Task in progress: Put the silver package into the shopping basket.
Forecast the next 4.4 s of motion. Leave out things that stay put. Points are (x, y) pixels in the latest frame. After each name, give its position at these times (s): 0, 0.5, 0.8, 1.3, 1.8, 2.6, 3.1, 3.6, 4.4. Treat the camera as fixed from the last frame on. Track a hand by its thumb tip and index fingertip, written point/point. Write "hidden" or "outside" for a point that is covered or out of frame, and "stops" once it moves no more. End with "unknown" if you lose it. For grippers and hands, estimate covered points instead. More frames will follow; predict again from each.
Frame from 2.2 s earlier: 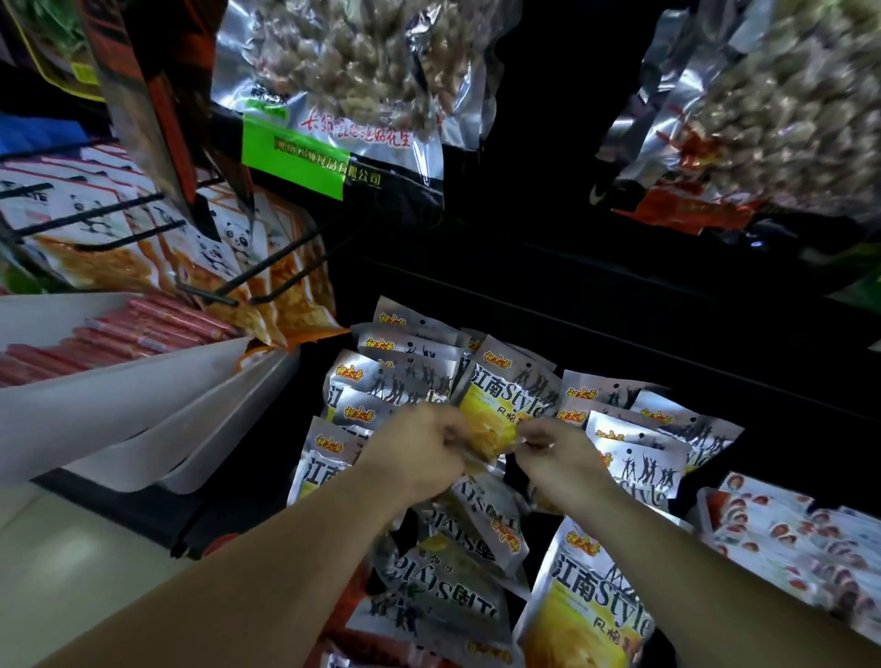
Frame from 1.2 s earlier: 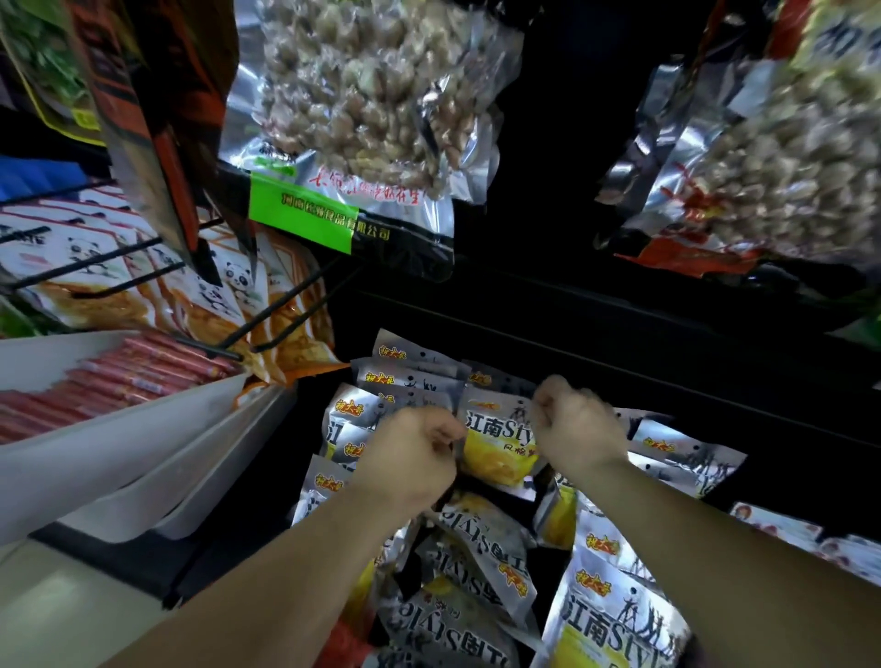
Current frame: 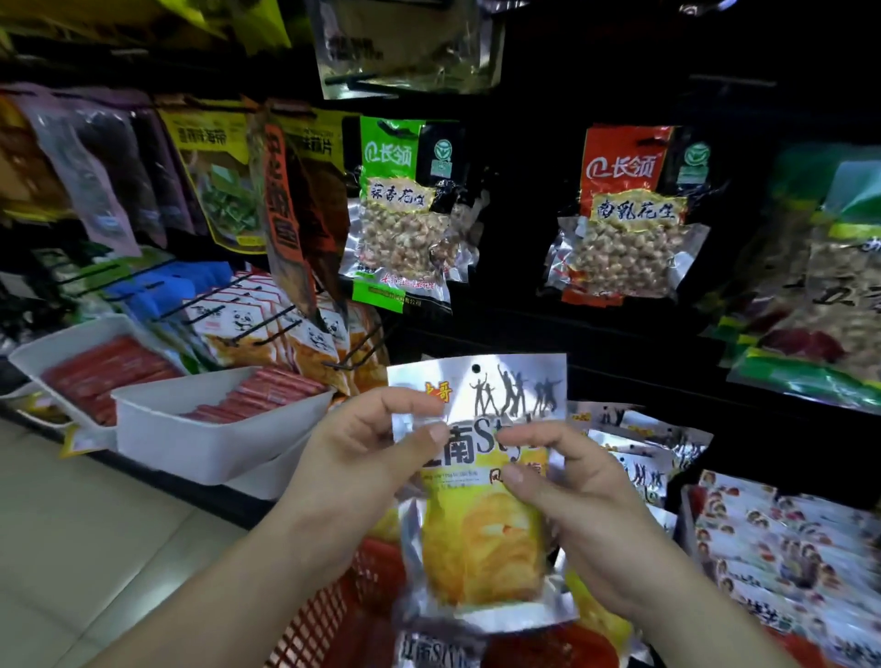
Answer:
silver and yellow snack packet: (480, 493) (500, 482) (503, 470) (490, 430) (472, 414) (476, 504) (488, 473) (484, 441) (481, 499)
left hand: (447, 433)/(444, 411) (460, 444)/(442, 415) (449, 458)/(460, 405) (462, 486)/(461, 426) (458, 502)/(474, 448) (448, 461)/(436, 421) (452, 480)/(448, 403) (471, 521)/(501, 448) (455, 482)/(458, 467)
right hand: (499, 477)/(497, 448) (539, 450)/(543, 410) (551, 441)/(561, 389) (534, 464)/(548, 404) (506, 482)/(501, 429) (503, 489)/(505, 434) (497, 540)/(517, 410) (481, 493)/(482, 419) (532, 483)/(580, 383)

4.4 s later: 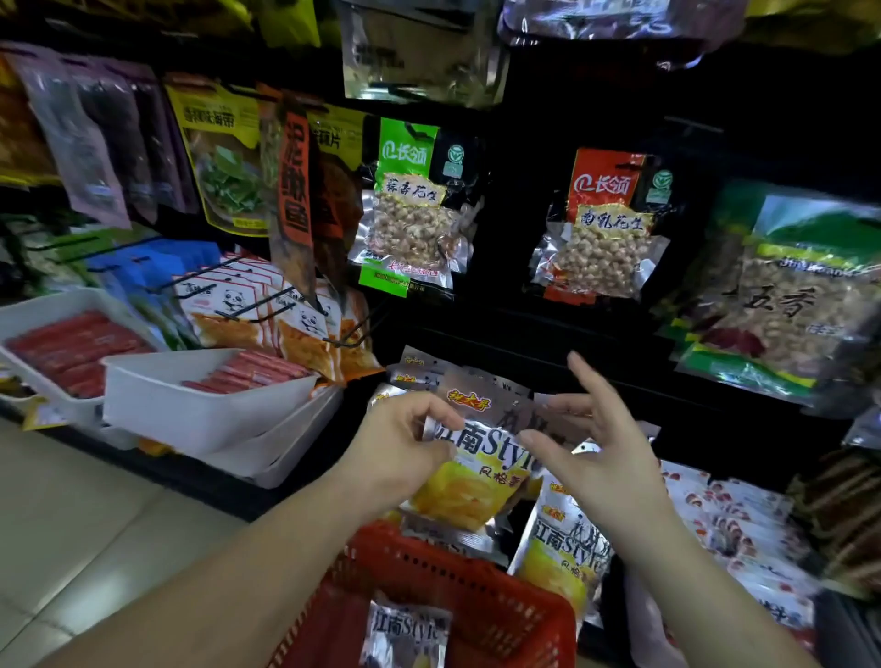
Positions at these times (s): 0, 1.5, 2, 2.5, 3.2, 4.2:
silver and yellow snack packet: hidden (487, 403) (482, 397) (479, 404) (483, 449) (493, 445)
left hand: (453, 442)/(456, 428) (445, 456)/(461, 461) (448, 416)/(462, 403) (444, 415)/(460, 403) (467, 405)/(454, 397) (446, 424)/(435, 370)
right hand: (523, 438)/(565, 357) (480, 453)/(475, 444) (497, 407)/(499, 393) (510, 400)/(509, 396) (525, 375)/(535, 376) (506, 431)/(511, 386)

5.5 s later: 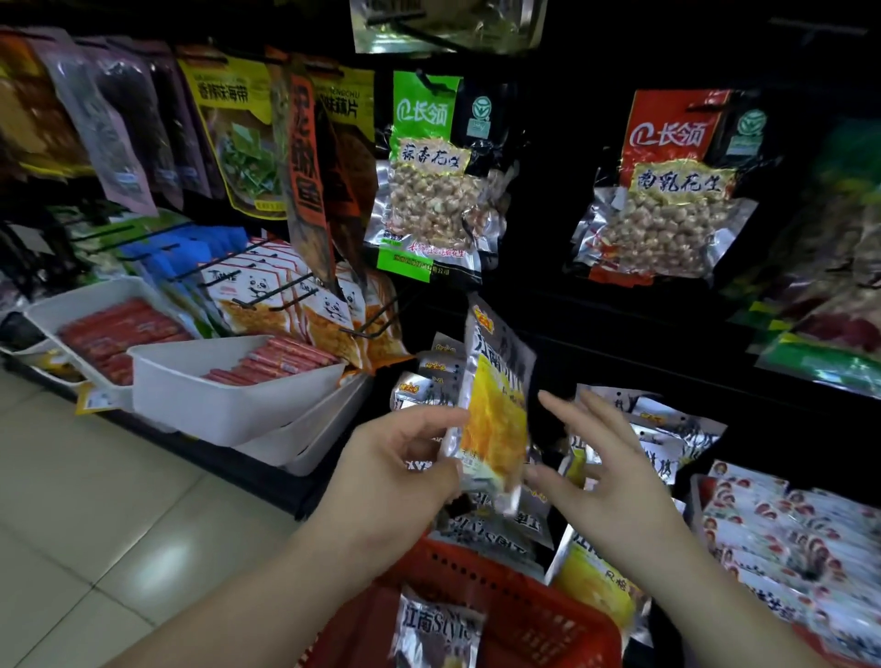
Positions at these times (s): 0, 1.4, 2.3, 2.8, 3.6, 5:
silver and yellow snack packet: (512, 459) (512, 459) (512, 459) (512, 459) (512, 459) (512, 422)
silver and yellow snack packet: (493, 406) (502, 450) (519, 431) (534, 505) (546, 387) (538, 392)
left hand: (455, 458)/(474, 416) (461, 427)/(459, 372) (512, 528)/(550, 501) (487, 462)/(488, 426) (477, 448)/(486, 411) (500, 444)/(507, 432)
right hand: (515, 469)/(531, 390) (539, 441)/(566, 371) (513, 462)/(510, 394) (572, 480)/(562, 439) (574, 374)/(578, 381) (521, 439)/(511, 398)

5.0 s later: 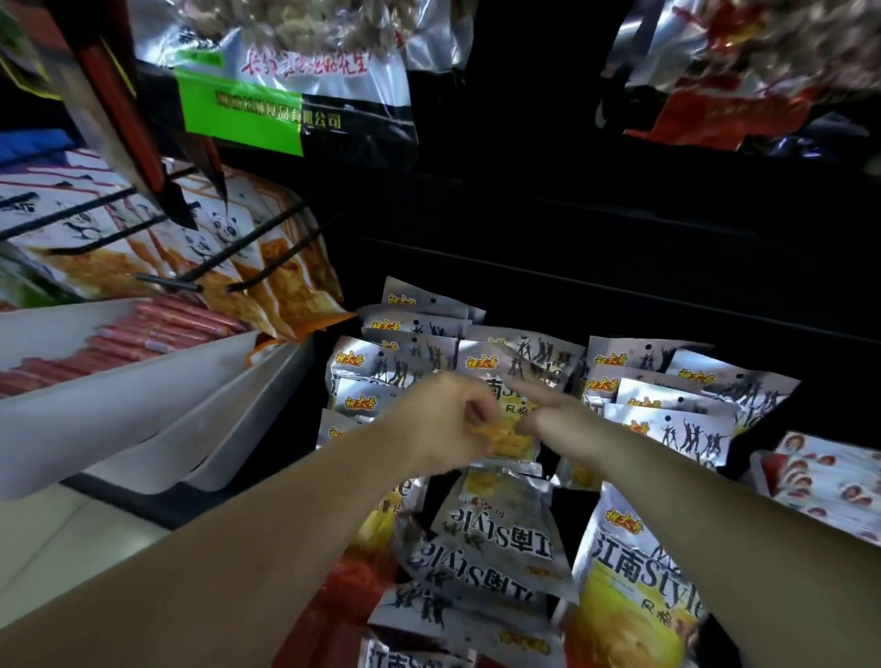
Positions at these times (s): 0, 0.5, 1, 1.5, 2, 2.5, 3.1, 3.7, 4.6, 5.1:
silver and yellow snack packet: (501, 399) (494, 410) (524, 387) stops
bunch of silver and yellow snack packets: (489, 558) (501, 566) (481, 496) (475, 497) (478, 505) (483, 478) stops
silver and yellow snack packet: (633, 585) (633, 585) (633, 585) (633, 585) (633, 585) (633, 585) (625, 597) outside outside (587, 662)
left hand: (485, 443)/(495, 423) (459, 588)/(483, 579) (447, 437)/(468, 434) (451, 539)/(465, 510) (536, 495)/(541, 488) (584, 539)/(589, 526) (582, 551)/(570, 470) outside/(556, 585) outside/(455, 612) outside/(416, 533)
right hand: (515, 427)/(498, 367) (509, 450)/(491, 415) (581, 538)/(589, 556) (542, 482)/(522, 457) (633, 475)/(642, 473) (690, 530)/(693, 515) (638, 545)/(655, 513) outside outside outside/(772, 498)

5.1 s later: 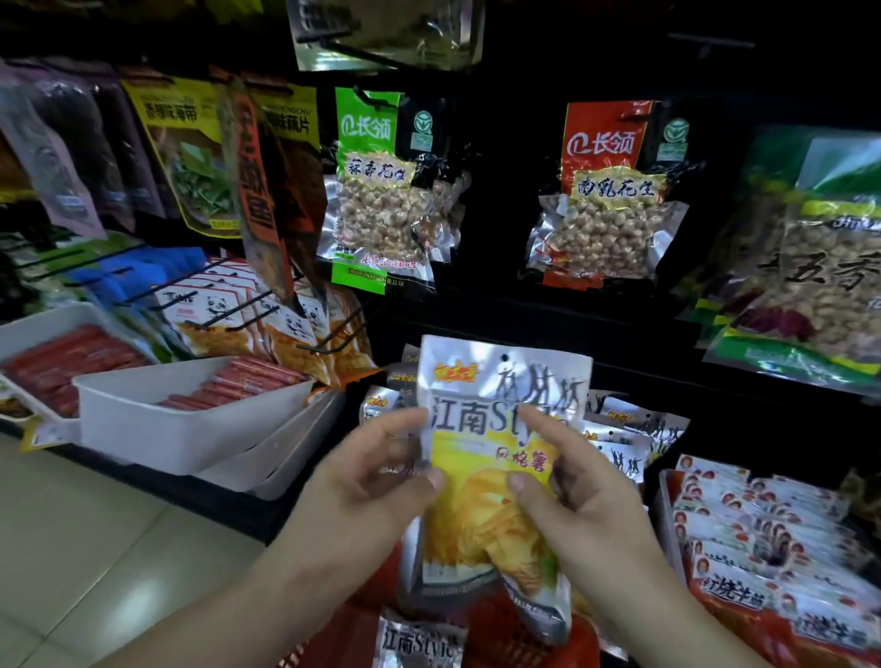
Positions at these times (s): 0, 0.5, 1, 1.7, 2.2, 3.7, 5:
silver and yellow snack packet: (493, 482) (460, 430) (479, 459) (493, 471) (472, 460) (600, 573) (560, 560)
silver and yellow snack packet: (592, 577) (592, 577) (592, 577) (592, 577) (592, 577) (592, 577) (598, 559)
left hand: (438, 483)/(438, 421) (437, 504)/(425, 407) (505, 552)/(527, 531) (453, 545)/(464, 439) (438, 472)/(442, 421) (584, 541)/(593, 516) (530, 520)/(531, 534)
right hand: (508, 474)/(520, 404) (505, 502)/(507, 420) (496, 475)/(487, 422) (516, 457)/(517, 414) (485, 546)/(480, 426) (590, 544)/(585, 548) (601, 550)/(602, 533)

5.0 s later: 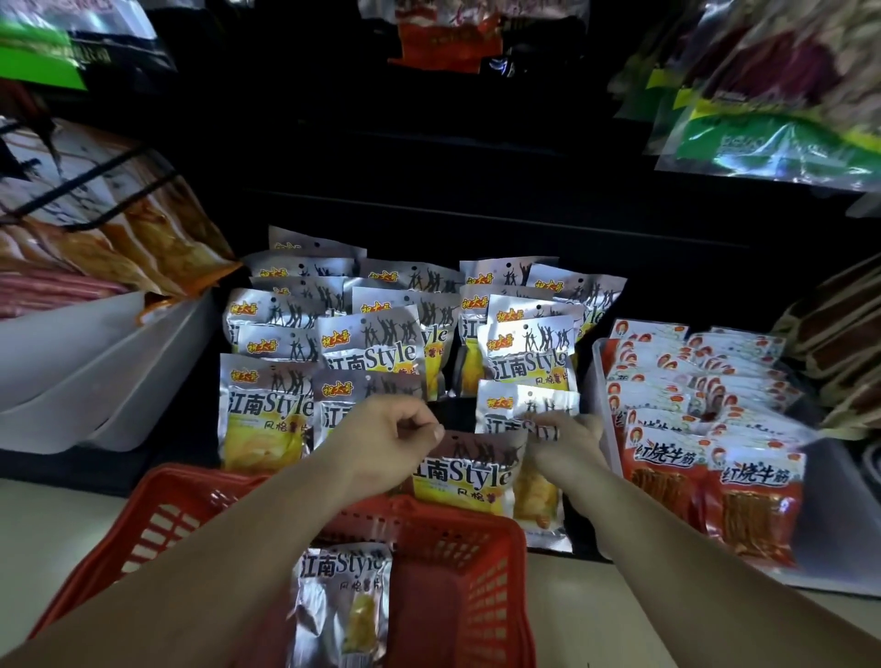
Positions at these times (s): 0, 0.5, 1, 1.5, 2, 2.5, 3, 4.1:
silver and yellow snack packet: (468, 475) (467, 492) (489, 526) (490, 526) (468, 538) stops
silver and yellow snack packet: (527, 448) (513, 400) (531, 404) (533, 395) (500, 372) (394, 483) (360, 458) (395, 345)
left hand: (438, 427)/(437, 444) (436, 448)/(456, 445) (436, 494)/(463, 501) (480, 471)/(463, 472) (443, 355)/(416, 329) (331, 386)/(309, 379) (305, 392)/(211, 241) (351, 493)/(304, 324)
right hand: (530, 439)/(531, 419) (537, 386)/(522, 374) (568, 379)/(551, 273) (589, 376)/(573, 380) (598, 279)/(630, 281) (440, 414)/(453, 320) (423, 393)/(461, 280) (458, 536)/(462, 276)

